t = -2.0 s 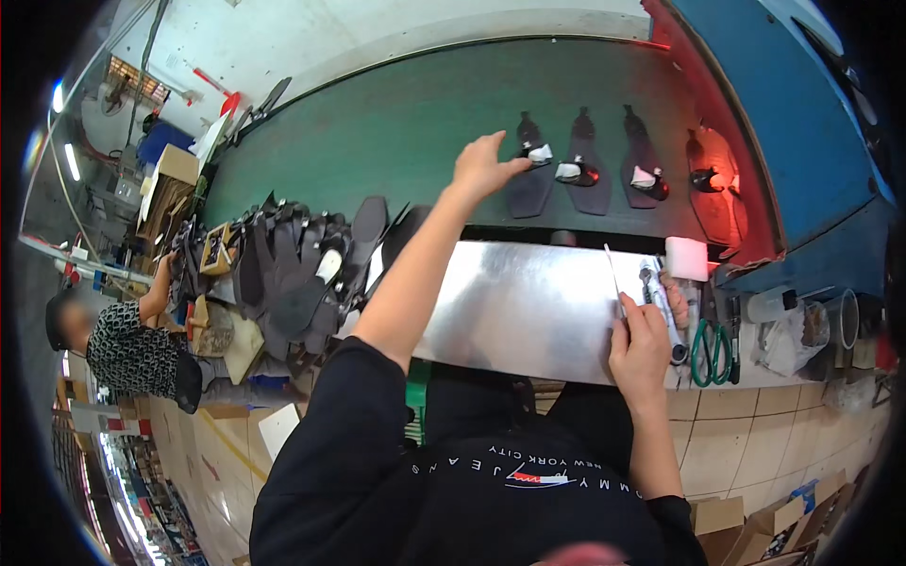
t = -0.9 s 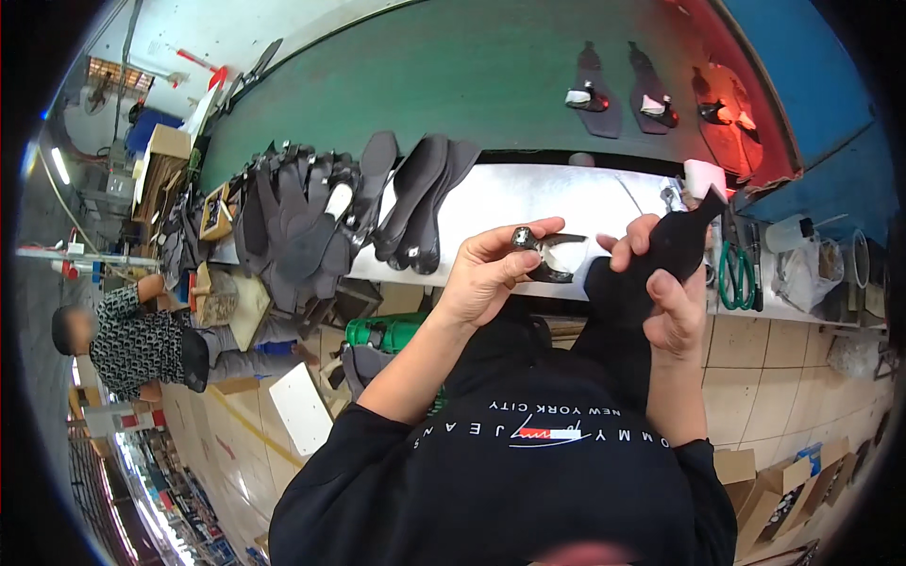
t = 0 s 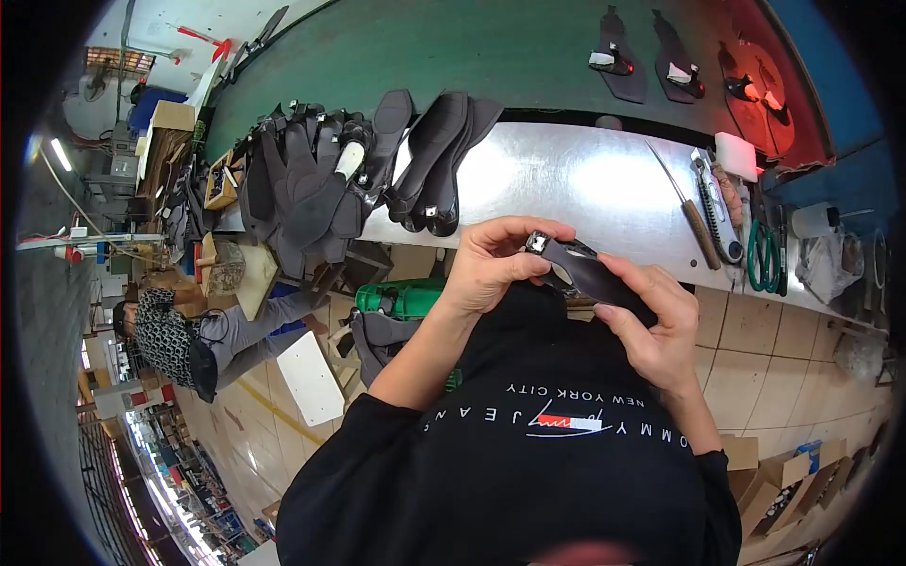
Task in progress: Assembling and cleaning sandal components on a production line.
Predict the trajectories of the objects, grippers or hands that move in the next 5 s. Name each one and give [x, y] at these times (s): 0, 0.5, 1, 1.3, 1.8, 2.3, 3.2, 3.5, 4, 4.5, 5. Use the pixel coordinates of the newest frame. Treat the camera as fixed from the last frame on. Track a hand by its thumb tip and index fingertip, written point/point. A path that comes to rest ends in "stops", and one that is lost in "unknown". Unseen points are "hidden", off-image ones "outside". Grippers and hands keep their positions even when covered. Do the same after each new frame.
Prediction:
black sandal sole: [612, 286] [609, 290] [613, 301] [611, 301] [618, 298] [616, 295] [608, 296] [605, 298] [615, 302] [616, 305] [615, 314]
glossy black heel: [555, 259] [557, 265] [565, 270] [569, 274] [566, 281] [562, 277] [558, 268] [557, 269] [560, 288] [560, 290] [554, 297]
left hand: [542, 267]/[550, 231] [545, 275]/[554, 239] [545, 286]/[567, 248] [543, 288]/[567, 255] [550, 259]/[576, 241] [541, 251]/[571, 243] [541, 241]/[568, 235] [538, 238]/[571, 238] [550, 244]/[570, 246] [559, 254]/[566, 276] [562, 286]/[564, 288]
right hand: [606, 309]/[609, 259] [605, 309]/[605, 261] [601, 310]/[602, 263] [598, 309]/[602, 268] [604, 304]/[601, 274] [589, 305]/[581, 291] [576, 308]/[584, 293] [581, 311]/[584, 281] [593, 302]/[605, 289] [583, 296]/[599, 297] [579, 305]/[595, 295]

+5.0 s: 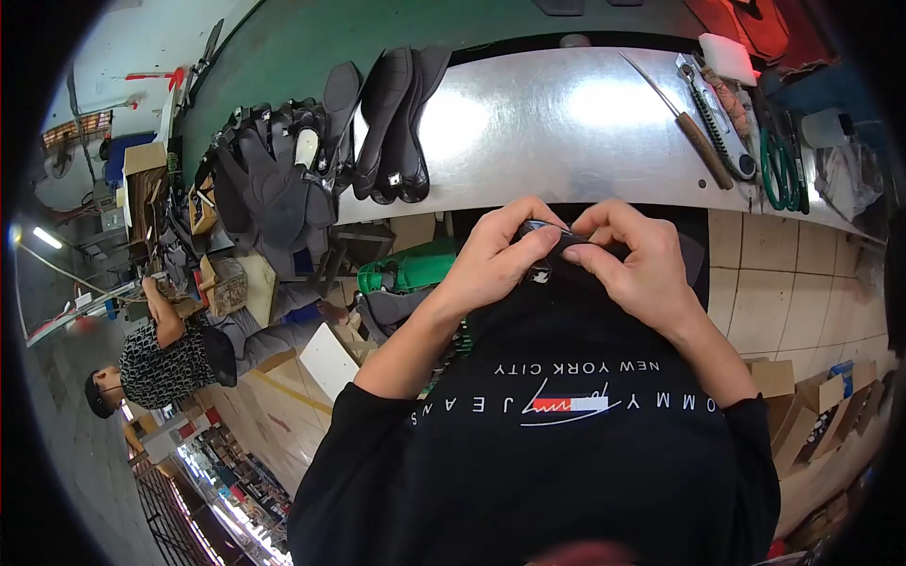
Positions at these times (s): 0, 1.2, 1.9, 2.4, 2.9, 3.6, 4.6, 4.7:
wooden-handled awl: [681, 119] [547, 216] [550, 234] [555, 215] [559, 211] [546, 193] [536, 240] [529, 238]
black sandal sole: [620, 255] [567, 107] [604, 145] [591, 166] [430, 84] [473, 118] [435, 120] [437, 119]
glossy black heel: [545, 246] [514, 205] [505, 210] [482, 215] [484, 211] [531, 211] [522, 203] [524, 202]
left hand: [552, 232]/[557, 234] [502, 164]/[522, 168] [438, 167]/[516, 183] [389, 205]/[507, 185] [412, 155]/[476, 167] [458, 152]/[516, 160] [435, 143]/[496, 166] [433, 145]/[497, 168]
right hand: [575, 252]/[593, 237] [557, 226]/[547, 173] [553, 237]/[542, 208] [572, 224]/[560, 211] [574, 224]/[568, 220] [560, 206]/[537, 167] [552, 239]/[543, 173] [547, 239]/[538, 170]

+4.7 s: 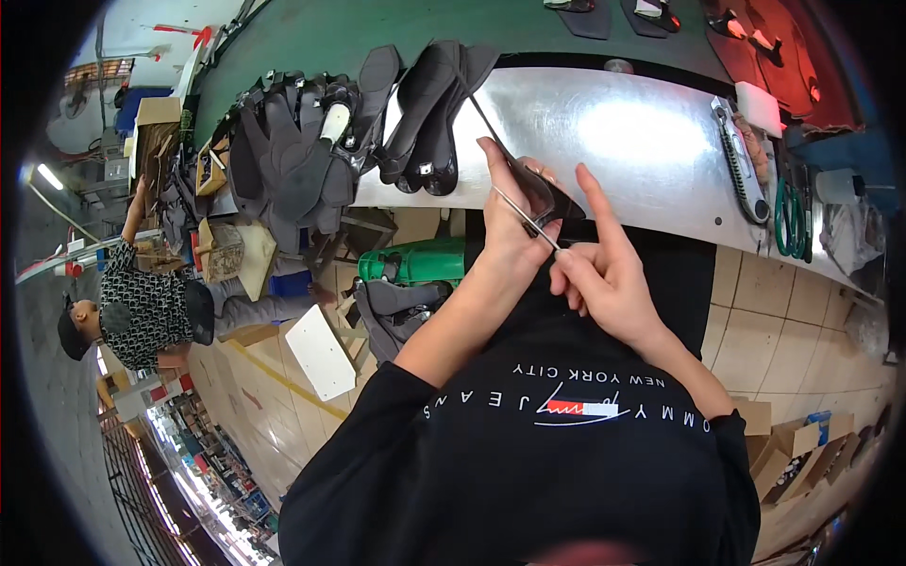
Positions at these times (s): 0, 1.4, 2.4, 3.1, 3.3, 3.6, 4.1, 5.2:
wooden-handled awl: [556, 248] [523, 119] [483, 94] outside [594, 56] [671, 121] [683, 124] hidden
black sandal sole: [481, 116] [443, 85] hidden hidden hidden hidden hidden hidden
black sandal sole: [585, 16] [585, 16] [585, 16] [585, 16] [585, 16] [585, 16] [585, 16] [655, 170]
glossy black heel: [569, 3] [569, 3] [569, 3] [569, 3] [569, 3] [569, 3] [569, 3] [635, 134]
stack of black heeled soles: [426, 117] [426, 117] [451, 136] [236, 99] [180, 132] [236, 154] [227, 153] hidden
left hand: [473, 141]/[531, 175] [427, 104]/[407, 115] [446, 127]/[438, 119] [246, 87]/[253, 74] [179, 135]/[189, 133] [223, 142]/[232, 138] [426, 6]/[415, 4] [619, 122]/[630, 100]
right hand: [573, 251]/[574, 184] [502, 91]/[502, 114] [464, 108]/[487, 115] outside [576, 44]/[563, 37] [661, 109]/[647, 102] [688, 133]/[683, 108] [725, 155]/[706, 89]

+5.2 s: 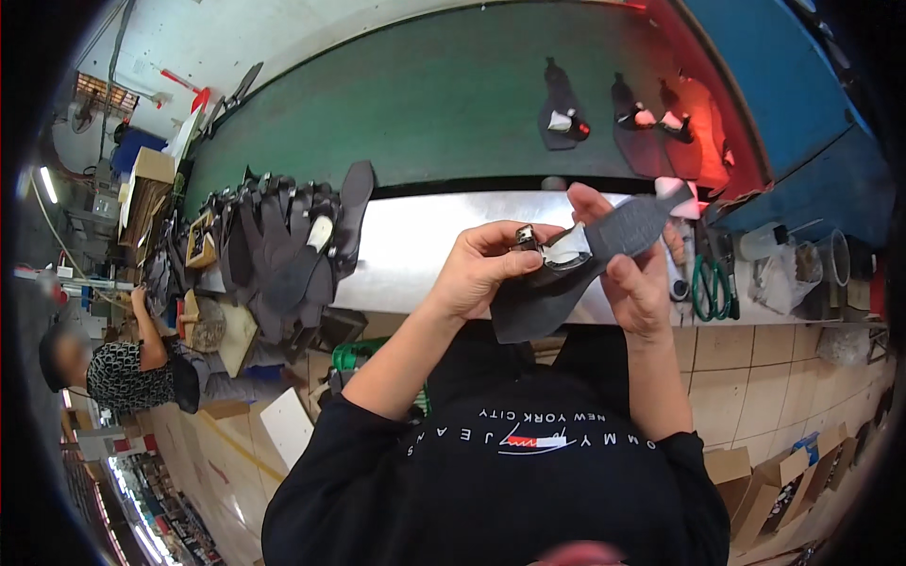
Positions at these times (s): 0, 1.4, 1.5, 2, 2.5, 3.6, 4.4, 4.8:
black sandal sole: [587, 269] [564, 326] [561, 328] [563, 341] [571, 333] [565, 336] [568, 344] [562, 337]
glossy black heel: [552, 252] [514, 303] [515, 305] [528, 317] [526, 313] [522, 312] [516, 322] [517, 302]
left hand: [534, 248]/[545, 228] [505, 315]/[517, 277] [504, 320]/[518, 280] [505, 327]/[528, 300] [507, 310]/[531, 283] [512, 315]/[533, 285] [518, 317]/[533, 311] [527, 288]/[530, 292]
right hand: [612, 264]/[604, 210] [556, 342]/[556, 297] [554, 343]/[553, 298] [548, 343]/[549, 303] [550, 333]/[545, 316] [536, 348]/[540, 330] [543, 334]/[559, 328] [544, 311]/[548, 310]

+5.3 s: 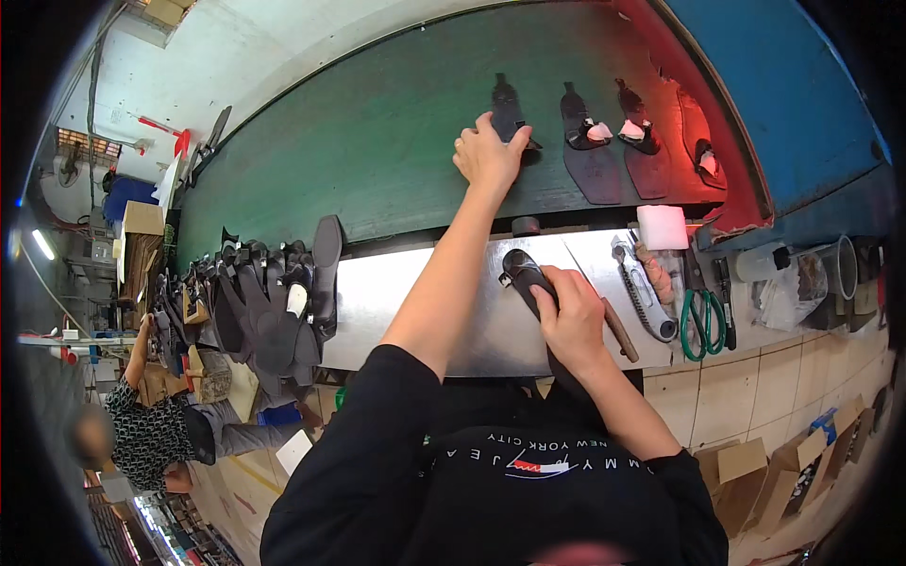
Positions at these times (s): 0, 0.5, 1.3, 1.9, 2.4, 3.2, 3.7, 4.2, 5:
black sandal sole: [508, 120] [502, 136] [500, 461] [491, 470] [492, 468] [489, 476] [492, 474] [500, 477] [528, 472]
glossy black heel: [515, 144] [489, 151] [478, 378] [480, 405] [482, 407] [482, 409] [484, 410] [485, 418] [503, 420]
left hand: [529, 136]/[484, 118] [505, 145]/[498, 132] [487, 355]/[495, 326] [486, 377]/[492, 346] [485, 379]/[493, 348] [483, 379]/[492, 346] [485, 381]/[493, 348] [484, 388]/[496, 354] [489, 393]/[512, 368]
right hand: [538, 291]/[546, 273] [548, 286]/[553, 265] [547, 403]/[565, 370] [543, 415]/[547, 379] [543, 414]/[546, 377] [540, 415]/[542, 379] [541, 416]/[542, 380] [541, 416]/[539, 382] [535, 413]/[534, 383]

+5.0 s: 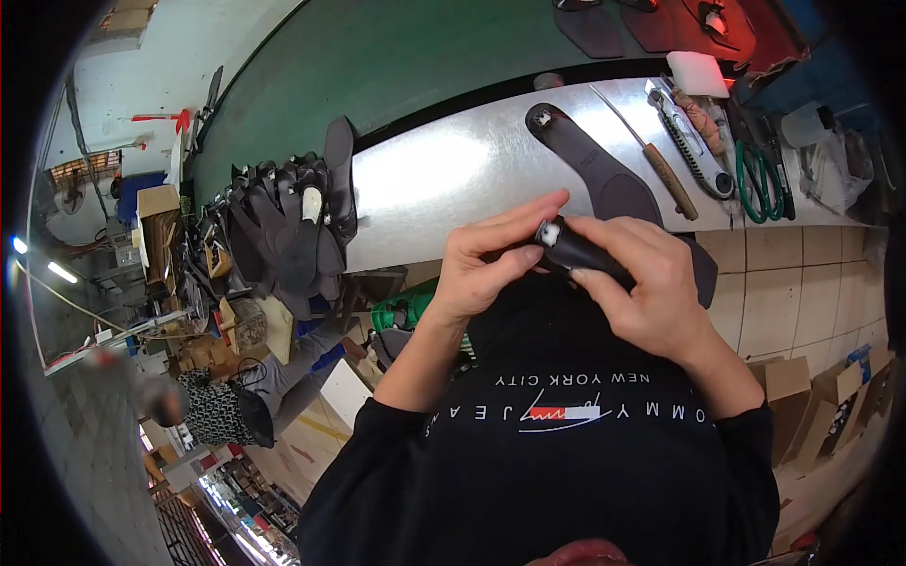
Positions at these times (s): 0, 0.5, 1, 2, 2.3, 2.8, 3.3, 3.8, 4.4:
black sandal sole: [609, 262] [610, 258] [618, 252] [605, 264] [612, 275] [620, 283] [616, 283] [615, 245] [596, 176]
glossy black heel: [552, 243] [556, 241] [554, 243] [555, 249] [551, 260] [552, 266] [550, 265] [561, 193] [542, 118]
black sandal sole: [587, 24] [587, 24] [587, 24] [587, 24] [587, 24] [587, 24] [587, 24] [587, 24] outside
left hand: [531, 256]/[555, 217] [536, 246]/[561, 200] [544, 249]/[563, 207] [537, 234]/[569, 201] [539, 242]/[567, 226] [553, 252]/[574, 249] [565, 253]/[570, 250] [565, 147]/[569, 148] outside
right hand: [588, 273]/[583, 229] [588, 260]/[584, 248] [589, 277]/[578, 262] [580, 289]/[579, 275] [590, 276]/[598, 256] [586, 275]/[601, 271] [587, 268]/[600, 260] [597, 210]/[608, 207] [623, 138]/[621, 116]

